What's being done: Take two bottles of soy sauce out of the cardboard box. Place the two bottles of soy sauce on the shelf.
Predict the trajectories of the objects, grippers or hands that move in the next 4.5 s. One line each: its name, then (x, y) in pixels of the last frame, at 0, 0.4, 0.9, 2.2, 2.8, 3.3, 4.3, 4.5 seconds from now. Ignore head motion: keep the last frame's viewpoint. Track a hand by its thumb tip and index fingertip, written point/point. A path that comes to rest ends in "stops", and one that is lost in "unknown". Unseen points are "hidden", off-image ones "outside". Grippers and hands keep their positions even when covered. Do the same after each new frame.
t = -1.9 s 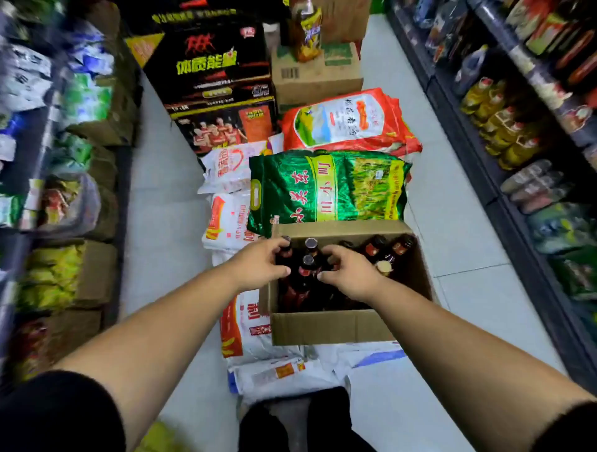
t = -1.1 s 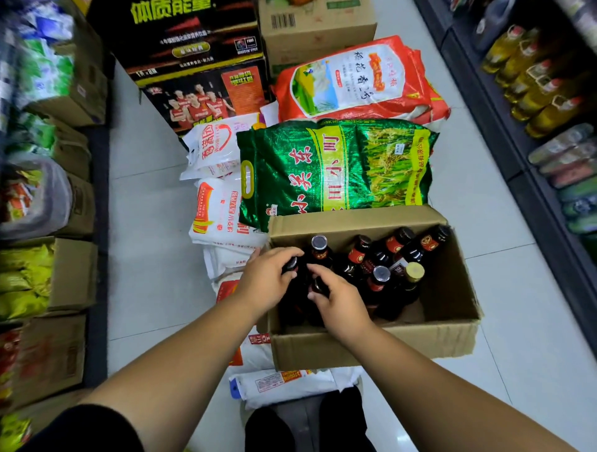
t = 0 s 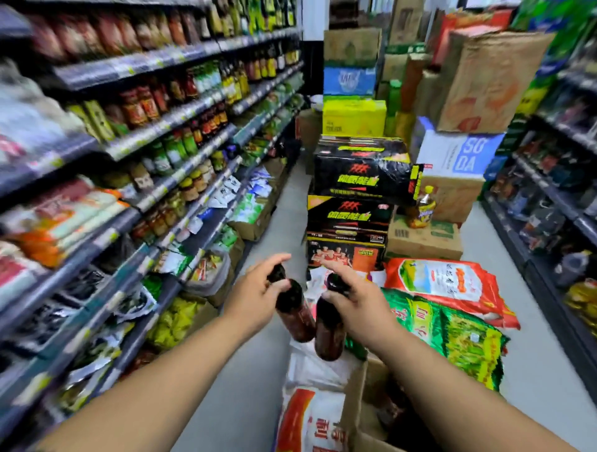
dark soy sauce bottle with red label: (295, 312) (134, 259) (120, 208) (259, 80) (277, 64) (269, 54) (261, 62) (259, 65)
dark soy sauce bottle with red label: (330, 322) (184, 270) (174, 215) (281, 87) (291, 70) (275, 57) (262, 65) (261, 66)
left hand: (287, 285)/(294, 259) (148, 230)/(159, 206) (131, 179)/(138, 159) (264, 73)/(266, 64) (278, 57)/(279, 50) (268, 51)/(270, 47) (256, 56)/(258, 54) (254, 60)/(256, 58)
right hand: (326, 297)/(319, 265) (176, 236)/(172, 210) (167, 180)/(167, 153) (279, 68)/(282, 63) (288, 56)/(287, 51) (274, 48)/(273, 42) (260, 55)/(257, 51) (259, 56)/(256, 52)

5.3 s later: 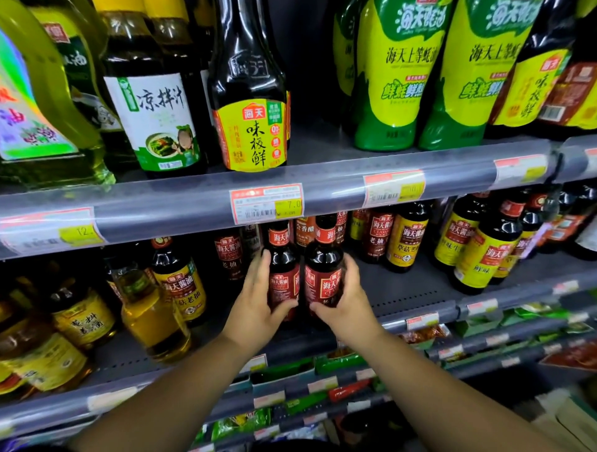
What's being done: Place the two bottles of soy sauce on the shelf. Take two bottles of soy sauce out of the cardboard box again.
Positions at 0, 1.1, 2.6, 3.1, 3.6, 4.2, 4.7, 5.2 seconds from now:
dark soy sauce bottle with red label: (283, 275) (274, 250) (266, 250) (265, 249) (242, 254) hidden hidden hidden
dark soy sauce bottle with red label: (323, 270) (307, 246) (296, 246) (296, 245) (271, 250) hidden hidden hidden
left hand: (296, 301)/(267, 249) (275, 275)/(256, 247) (273, 273)/(250, 239) (274, 287)/(256, 250) (145, 396)/(152, 358) outside outside unknown
right hand: (311, 305)/(333, 252) (302, 267)/(315, 229) (297, 267)/(312, 228) (294, 286)/(308, 242) (184, 388)/(182, 344) outside outside outside

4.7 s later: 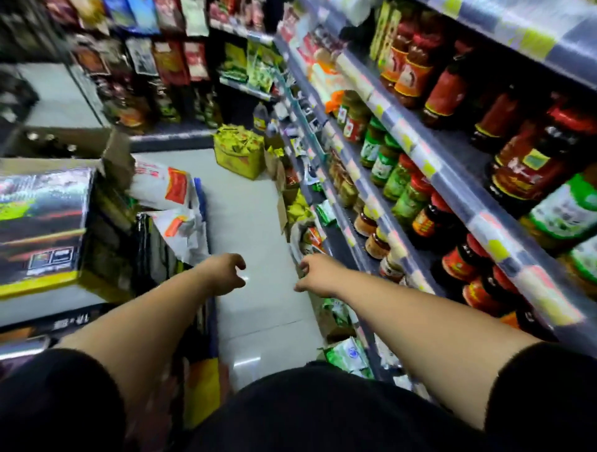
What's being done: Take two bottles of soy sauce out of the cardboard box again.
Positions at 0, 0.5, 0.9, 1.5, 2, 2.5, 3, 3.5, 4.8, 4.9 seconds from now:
soy sauce bottle with white and red label: hidden hidden hidden (87, 153) (87, 153) (87, 153) (87, 153) (81, 156) (88, 132) (88, 119)
soy sauce bottle with white and red label: hidden hidden hidden hidden (74, 157) (74, 157) (74, 157) (65, 162) (77, 115) (71, 97)
left hand: (243, 281)/(242, 268) (229, 194)/(227, 190) (207, 153)/(205, 152) (168, 101)/(166, 103) (140, 84)/(134, 87) (88, 97)/(79, 100) (78, 122)/(65, 128) (81, 145)/(66, 150) (79, 125)/(66, 125) (76, 111)/(64, 112)
right hand: (291, 289)/(299, 269) (255, 185)/(255, 176) (231, 144)/(231, 137) (190, 89)/(190, 88) (150, 66)/(143, 68) (97, 77)/(84, 80) (71, 113)/(54, 119) (68, 157)/(45, 159) (71, 109)/(54, 107) (67, 93)/(48, 89)

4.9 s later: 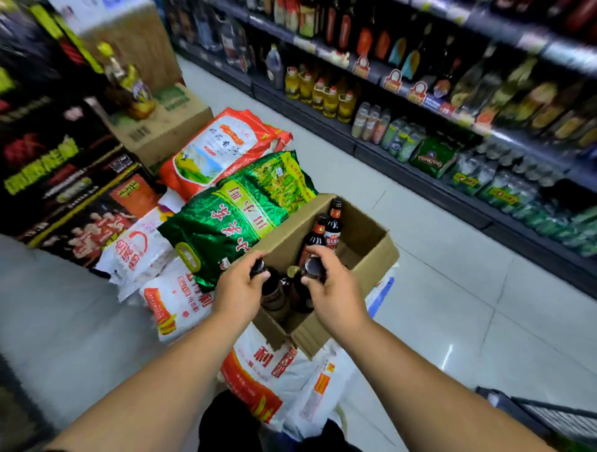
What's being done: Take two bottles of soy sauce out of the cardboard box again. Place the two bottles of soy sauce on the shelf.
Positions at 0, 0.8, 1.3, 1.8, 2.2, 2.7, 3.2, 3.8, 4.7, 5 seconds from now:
soy sauce bottle with white and red label: (271, 291) outside outside outside outside outside outside outside outside outside
soy sauce bottle with white and red label: (305, 287) outside outside outside outside outside outside outside outside outside
left hand: (267, 274)/(269, 254) outside outside outside outside outside outside outside outside outside
right hand: (304, 281)/(306, 249) outside outside outside outside outside outside outside outside outside

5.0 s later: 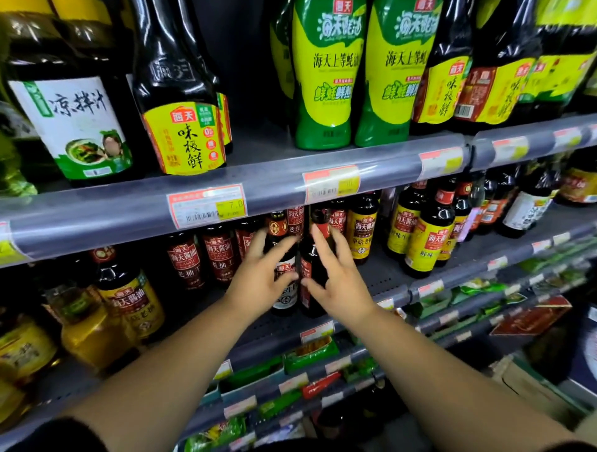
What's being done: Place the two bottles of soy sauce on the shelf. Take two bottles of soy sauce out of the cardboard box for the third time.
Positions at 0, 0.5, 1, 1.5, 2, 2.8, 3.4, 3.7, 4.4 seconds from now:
soy sauce bottle with white and red label: (284, 273) (282, 260) (283, 252) (282, 249) (286, 244) (289, 241) (290, 239) (289, 238) (274, 240)
soy sauce bottle with white and red label: (314, 270) (316, 258) (314, 248) (314, 241) (315, 239) (313, 237) (310, 236) (311, 234) (299, 238)
left hand: (296, 274)/(297, 233) (295, 287)/(260, 231) (292, 278)/(259, 227) (288, 276)/(257, 228) (289, 271)/(265, 235) (292, 268)/(274, 233) (295, 263)/(281, 229) (297, 265)/(277, 229) (210, 362)/(210, 321)
right hand: (303, 279)/(314, 225) (302, 286)/(332, 238) (309, 284)/(337, 230) (300, 270)/(331, 226) (311, 272)/(332, 230) (311, 273)/(329, 230) (308, 267)/(326, 229) (308, 264)/(329, 224) (255, 362)/(250, 313)

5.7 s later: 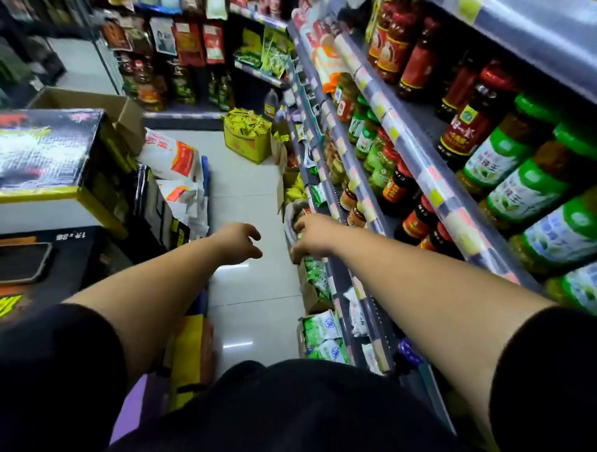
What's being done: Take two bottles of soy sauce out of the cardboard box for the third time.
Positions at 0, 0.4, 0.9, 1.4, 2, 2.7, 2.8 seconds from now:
left hand: (264, 255)/(260, 239) (241, 179)/(240, 173) (214, 124)/(213, 122) (203, 70)/(202, 71) (172, 38)/(169, 40) (136, 54)/(129, 59) (130, 60)/(123, 65)
right hand: (289, 255)/(295, 229) (257, 183)/(263, 170) (236, 125)/(240, 119) (219, 69)/(219, 66) (186, 38)/(183, 38) (139, 42)/(127, 47) (133, 47)/(121, 52)

